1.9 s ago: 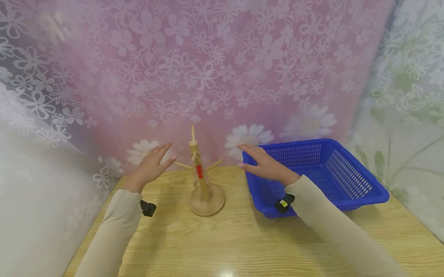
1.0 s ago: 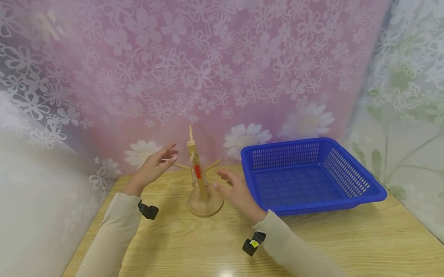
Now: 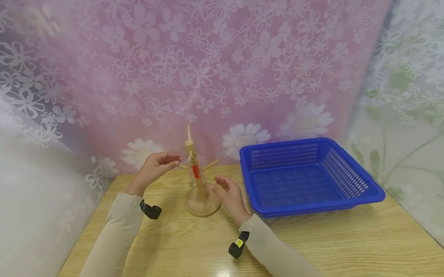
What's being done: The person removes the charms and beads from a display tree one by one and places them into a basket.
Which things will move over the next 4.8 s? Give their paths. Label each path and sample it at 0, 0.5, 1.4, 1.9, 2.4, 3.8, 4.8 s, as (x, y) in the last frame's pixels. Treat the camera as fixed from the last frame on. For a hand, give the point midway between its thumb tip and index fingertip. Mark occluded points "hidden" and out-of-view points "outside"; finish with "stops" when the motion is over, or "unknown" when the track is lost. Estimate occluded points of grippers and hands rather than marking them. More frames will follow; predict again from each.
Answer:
pink bead bracelet with small charm: (204, 179) (204, 179) (202, 178) (202, 178) (202, 177) (214, 167) (233, 151)
right hand: (218, 182) (212, 181) (207, 181) (207, 182) (208, 179) (217, 160) (235, 143)

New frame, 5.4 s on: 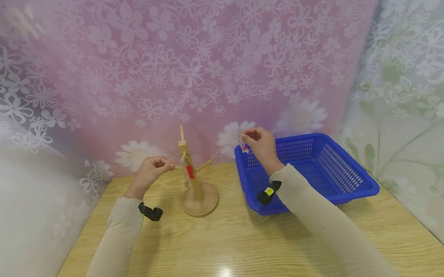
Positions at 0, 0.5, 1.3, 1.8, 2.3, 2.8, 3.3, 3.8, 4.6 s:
pink bead bracelet with small charm: (243, 143) (258, 141) (278, 143) (279, 150) (276, 160) (275, 166) (272, 178) stops
right hand: (246, 135) (261, 132) (282, 134) (284, 144) (281, 154) (280, 158) (279, 157) (268, 148) (238, 156)

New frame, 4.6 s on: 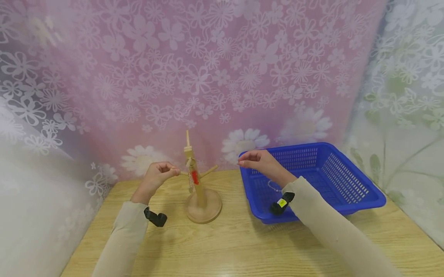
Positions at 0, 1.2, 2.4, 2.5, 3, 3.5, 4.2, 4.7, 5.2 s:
right hand: (243, 162) (211, 186) (200, 182) (200, 182) (200, 179) (200, 180) (201, 179) (201, 177) (202, 175)

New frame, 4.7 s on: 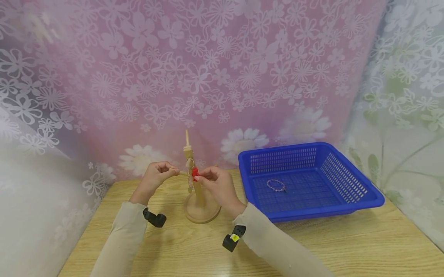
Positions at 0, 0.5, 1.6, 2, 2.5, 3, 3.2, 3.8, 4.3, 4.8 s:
red figure keychain: (195, 173) (195, 172) (195, 164) (200, 161) (226, 151) (248, 145) (254, 145) (273, 142) (281, 144) (284, 148)
right hand: (201, 177) (201, 175) (201, 167) (208, 164) (232, 155) (254, 148) (260, 148) (279, 144) (287, 147) (289, 151)

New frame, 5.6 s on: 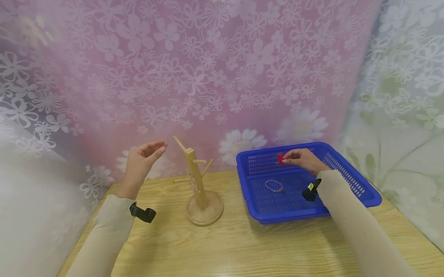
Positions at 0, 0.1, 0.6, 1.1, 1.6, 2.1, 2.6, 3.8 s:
red figure keychain: (280, 158) (278, 161) (271, 171) (269, 182) (277, 197) stops
left hand: (171, 145) (171, 143) (179, 137) (185, 138) (182, 142) (181, 144) (179, 147) (178, 149)
right hand: (286, 161) (284, 163) (279, 172) (276, 179) (275, 175) (260, 166) (238, 170) (214, 190)

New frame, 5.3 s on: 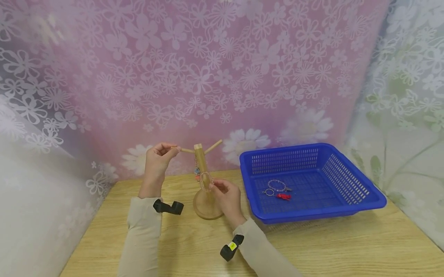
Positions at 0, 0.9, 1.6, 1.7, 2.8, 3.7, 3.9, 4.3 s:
pale pink bead bracelet: (206, 182) (206, 183) (209, 185) (211, 185) (266, 183) (290, 188) (291, 189) (292, 197)
right hand: (215, 183) (213, 176) (215, 176) (217, 177) (269, 176) (294, 182) stops

